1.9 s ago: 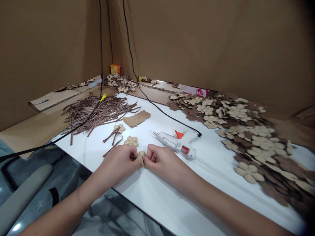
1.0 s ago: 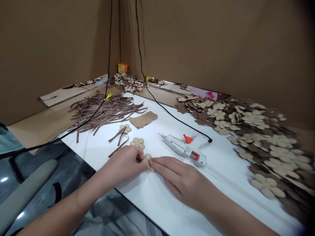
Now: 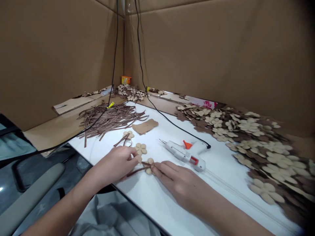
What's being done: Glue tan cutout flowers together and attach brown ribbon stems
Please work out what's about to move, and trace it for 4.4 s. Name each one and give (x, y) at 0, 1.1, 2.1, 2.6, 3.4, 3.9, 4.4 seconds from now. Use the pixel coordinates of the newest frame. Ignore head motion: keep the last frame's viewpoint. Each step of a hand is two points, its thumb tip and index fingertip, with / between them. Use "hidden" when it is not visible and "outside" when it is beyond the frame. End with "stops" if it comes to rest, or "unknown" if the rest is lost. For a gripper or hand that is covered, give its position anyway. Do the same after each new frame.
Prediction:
tan and brown flower with ribbon stems: (150, 166) (148, 169) (142, 180) (141, 178) (118, 183) (112, 161) (97, 143)
left hand: (139, 157)/(137, 167) (139, 183)/(151, 172) (133, 200)/(145, 189) (139, 209)/(145, 187) (114, 188)/(123, 187) (107, 159)/(115, 163) (96, 138)/(100, 133)
right hand: (163, 175)/(150, 169) (170, 171)/(154, 173) (167, 171)/(155, 177) (166, 171)/(155, 176) (166, 171)/(155, 176) (166, 172)/(154, 177) (166, 164)/(151, 164)

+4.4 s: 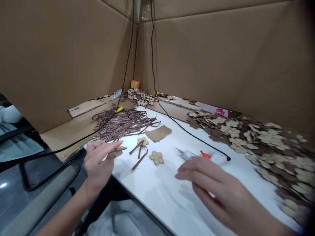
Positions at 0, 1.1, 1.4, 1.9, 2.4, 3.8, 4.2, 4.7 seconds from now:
tan and brown flower with ribbon stems: (117, 151) (119, 151) (120, 151) (121, 156) (138, 177) (145, 177) (144, 176) (154, 183)
brown ribbon strip: hidden (145, 112) (148, 117) (151, 153) (158, 157) (167, 153) (168, 156) (178, 151)
left hand: (115, 145)/(121, 141) (118, 145)/(124, 145) (116, 146)/(125, 145) (117, 149)/(126, 151) (136, 162)/(143, 173) (152, 178)/(142, 173) (149, 175)/(141, 168) (161, 184)/(150, 175)
right hand: (194, 180)/(178, 179) (145, 112)/(145, 114) (151, 119)/(145, 119) (147, 147)/(151, 152) (156, 154)/(156, 153) (166, 145)/(162, 156) (166, 150)/(163, 154) (177, 146)/(172, 142)

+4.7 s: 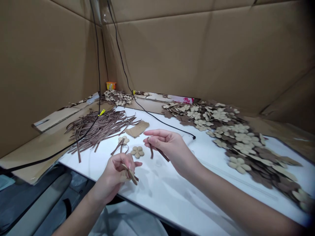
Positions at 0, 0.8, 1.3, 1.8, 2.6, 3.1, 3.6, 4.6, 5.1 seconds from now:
tan and brown flower with ribbon stems: (130, 175) (132, 172) (131, 171) (137, 179) (105, 149) (105, 149) hidden hidden (129, 171)
brown ribbon strip: (149, 142) (154, 120) (155, 121) (157, 121) (160, 119) (160, 118) (149, 130) (140, 152) (145, 165)
left hand: (135, 174)/(128, 169) (135, 173)/(130, 166) (134, 170)/(134, 150) (143, 177)/(146, 158) (99, 149)/(110, 140) (102, 157)/(104, 138) (136, 150)/(140, 139) (144, 153)/(146, 159) (149, 167)/(152, 174)
right hand: (146, 137)/(145, 134) (153, 116)/(150, 118) (155, 117)/(152, 119) (156, 116)/(153, 119) (160, 115)/(158, 117) (160, 115)/(158, 117) (150, 126)/(145, 130) (139, 146)/(140, 151) (145, 165)/(144, 165)

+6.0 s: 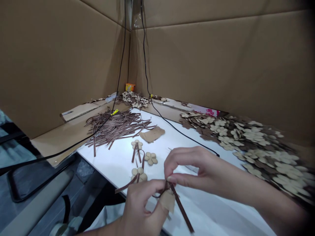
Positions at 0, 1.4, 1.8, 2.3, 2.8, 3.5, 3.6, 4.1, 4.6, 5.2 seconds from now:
brown ribbon strip: (168, 184) (158, 156) (157, 155) (158, 157) (155, 156) (117, 139) (116, 137) (136, 151) (135, 163) (136, 163)
white hot glue gun: (192, 168) (192, 168) (192, 168) (192, 168) (192, 168) (192, 168) (200, 163) (197, 163) (186, 168) (188, 169)
left hand: (167, 192)/(173, 194) (150, 152)/(154, 158) (154, 151)/(158, 158) (161, 158)/(157, 158) (158, 153)/(155, 159) (121, 132)/(118, 134) (121, 129)/(119, 132) (139, 144)/(135, 148) (144, 166)/(143, 172) (145, 168)/(146, 173)
right hand: (167, 179)/(169, 182) (158, 152)/(157, 159) (158, 152)/(157, 159) (159, 151)/(158, 157) (160, 149)/(159, 159) (217, 153)/(191, 145) (216, 159)/(192, 151) (203, 170)/(194, 161) (191, 170)/(182, 166) (189, 170)/(184, 166)

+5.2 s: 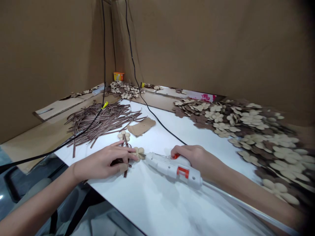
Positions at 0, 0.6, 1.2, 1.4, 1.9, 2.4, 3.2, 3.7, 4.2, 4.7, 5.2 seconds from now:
tan and brown flower with ribbon stems: (119, 182) (119, 182) (119, 182) (119, 182) (119, 182) (119, 182) (119, 182) (94, 177) (101, 188) (125, 72) hidden
brown ribbon strip: (118, 161) (118, 161) (117, 161) (117, 161) (119, 162) (114, 156) (105, 161) outside (48, 152) (69, 158) (91, 169)
white hot glue gun: (172, 167) (172, 169) (170, 166) (169, 163) (191, 137) (186, 146) (182, 146) stops
left hand: (128, 166)/(130, 171) (128, 166)/(126, 173) (129, 166)/(125, 171) (128, 166)/(125, 171) (127, 166)/(127, 170) (124, 157)/(121, 163) (104, 163)/(104, 176) outside (53, 155)/(55, 158) (67, 161)/(71, 166) (89, 169)/(92, 177)
right hand: (179, 163)/(173, 159) (180, 163)/(174, 160) (181, 164)/(175, 161) (181, 165)/(177, 163) (216, 137)/(199, 128) (205, 148)/(189, 138) (193, 158)/(165, 149) (115, 218)/(99, 196) (116, 218)/(103, 204) (118, 69)/(125, 64) (142, 144)/(129, 143)

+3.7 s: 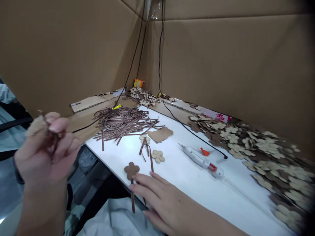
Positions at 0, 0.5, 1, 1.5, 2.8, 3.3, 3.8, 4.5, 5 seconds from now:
tan and brown flower with ribbon stems: (131, 171) (139, 182) (160, 85) hidden hidden hidden hidden hidden hidden
brown ribbon strip: (49, 130) (94, 142) (108, 151) (126, 164) (141, 213) (156, 199) stops
left hand: (58, 114)/(64, 122) (99, 145)/(97, 148) (108, 153)/(107, 158) (127, 163)/(125, 171) (145, 209)/(133, 215) (156, 198)/(146, 203) (160, 203)/(149, 208) stops
right hand: (147, 211)/(131, 189) (150, 211)/(135, 197) (156, 82)/(161, 77) (171, 151)/(156, 147) outside (273, 215)/(241, 187) (241, 201)/(239, 192) (233, 198)/(224, 182) (225, 194)/(224, 186)

